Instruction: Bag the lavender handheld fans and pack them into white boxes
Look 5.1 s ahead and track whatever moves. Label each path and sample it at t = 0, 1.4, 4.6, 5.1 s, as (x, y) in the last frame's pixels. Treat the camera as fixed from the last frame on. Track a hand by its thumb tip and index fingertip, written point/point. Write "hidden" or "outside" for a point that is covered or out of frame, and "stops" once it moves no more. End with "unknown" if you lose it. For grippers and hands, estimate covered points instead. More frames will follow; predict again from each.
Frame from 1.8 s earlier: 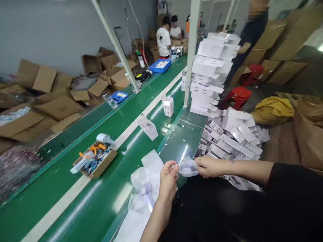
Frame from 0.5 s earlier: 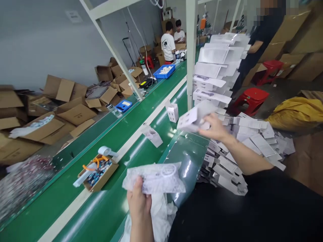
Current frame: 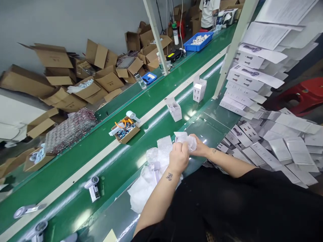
lavender fan in bubble bag: (186, 142) (150, 127) hidden hidden
white product box: (184, 139) (159, 126) hidden hidden
lavender handheld fan: (93, 188) (93, 183) outside outside
left hand: (185, 147)/(183, 143) (104, 188)/(96, 194) outside outside
right hand: (187, 152)/(187, 140) (154, 130)/(154, 119) unknown

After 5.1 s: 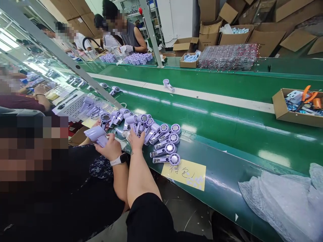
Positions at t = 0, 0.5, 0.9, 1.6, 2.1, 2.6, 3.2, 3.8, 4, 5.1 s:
lavender handheld fan: hidden hidden (239, 173) outside hidden outside hidden hidden hidden hidden
left hand: (109, 137)/(114, 132) (279, 241)/(277, 241) (252, 195)/(249, 193) outside outside outside outside unknown

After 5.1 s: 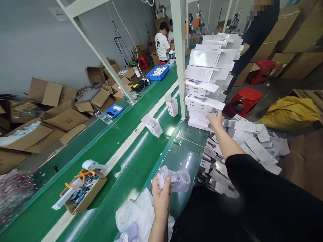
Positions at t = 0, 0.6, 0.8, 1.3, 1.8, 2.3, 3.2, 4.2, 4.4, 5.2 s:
lavender handheld fan: (175, 181) (150, 203) (145, 197) (157, 198) (168, 200) (173, 187) hidden hidden hidden hidden
bubble wrap bag: (174, 180) (147, 203) (141, 200) (154, 202) (165, 205) (171, 191) hidden hidden hidden hidden
white product box: (202, 119) (179, 161) (169, 180) (171, 194) (172, 193) (172, 188) (171, 183) (152, 132) (148, 133) (148, 139)
crumpled bubble wrap bags: hidden hidden hidden hidden hidden hidden hidden (172, 236) (170, 230) (175, 216)
left hand: (168, 177)/(164, 176) (133, 202)/(133, 199) (125, 205)/(124, 201) (156, 204)/(149, 206) (172, 212)/(171, 209) (178, 197)/(179, 187) (176, 194)/(176, 188) (180, 237)/(175, 220) (171, 229)/(170, 212) outside
right hand: (205, 115)/(213, 112) (184, 155)/(186, 155) (170, 190)/(168, 179) (177, 199)/(170, 180) (179, 204)/(169, 187) (180, 191)/(170, 181) (181, 188)/(170, 182) (155, 126)/(150, 123) (155, 126)/(152, 124) (173, 201)/(167, 196)

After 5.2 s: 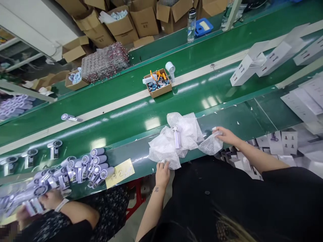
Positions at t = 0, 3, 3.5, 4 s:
crumpled bubble wrap bags: (211, 144) hidden hidden (189, 200)
small flat white bag: hidden (173, 169) (176, 174) (180, 181)
right hand: (216, 136)/(213, 130) (176, 167)/(176, 166) unknown

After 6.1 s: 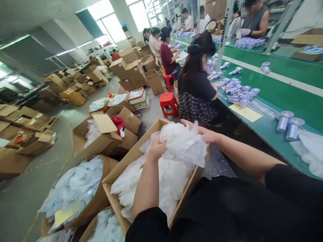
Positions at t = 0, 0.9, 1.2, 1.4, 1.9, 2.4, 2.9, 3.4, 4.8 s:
stack of bubble wrap bags: (183, 143) outside outside outside outside outside stops
lavender handheld fan: (294, 128) (294, 128) (294, 128) (294, 128) (294, 128) (294, 124) outside outside outside
bubble wrap bag: hidden hidden hidden hidden hidden hidden hidden (314, 137) outside
left hand: (170, 140)/(170, 134) outside outside outside outside (290, 121)/(282, 120) outside (312, 146)/(310, 147) outside
right hand: (191, 141)/(183, 127) outside outside outside outside outside outside outside outside

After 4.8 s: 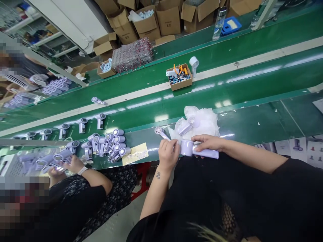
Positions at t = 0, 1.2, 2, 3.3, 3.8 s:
lavender handheld fan: (197, 150) (213, 143) (304, 118) hidden (244, 98)
bubble wrap bag: (176, 137) (198, 117) (314, 117) hidden (252, 95)
left hand: (176, 143)/(178, 142) (206, 139)/(208, 138) unknown
right hand: (195, 150)/(189, 145) (211, 133)/(212, 131) outside outside (254, 114)/(248, 112)

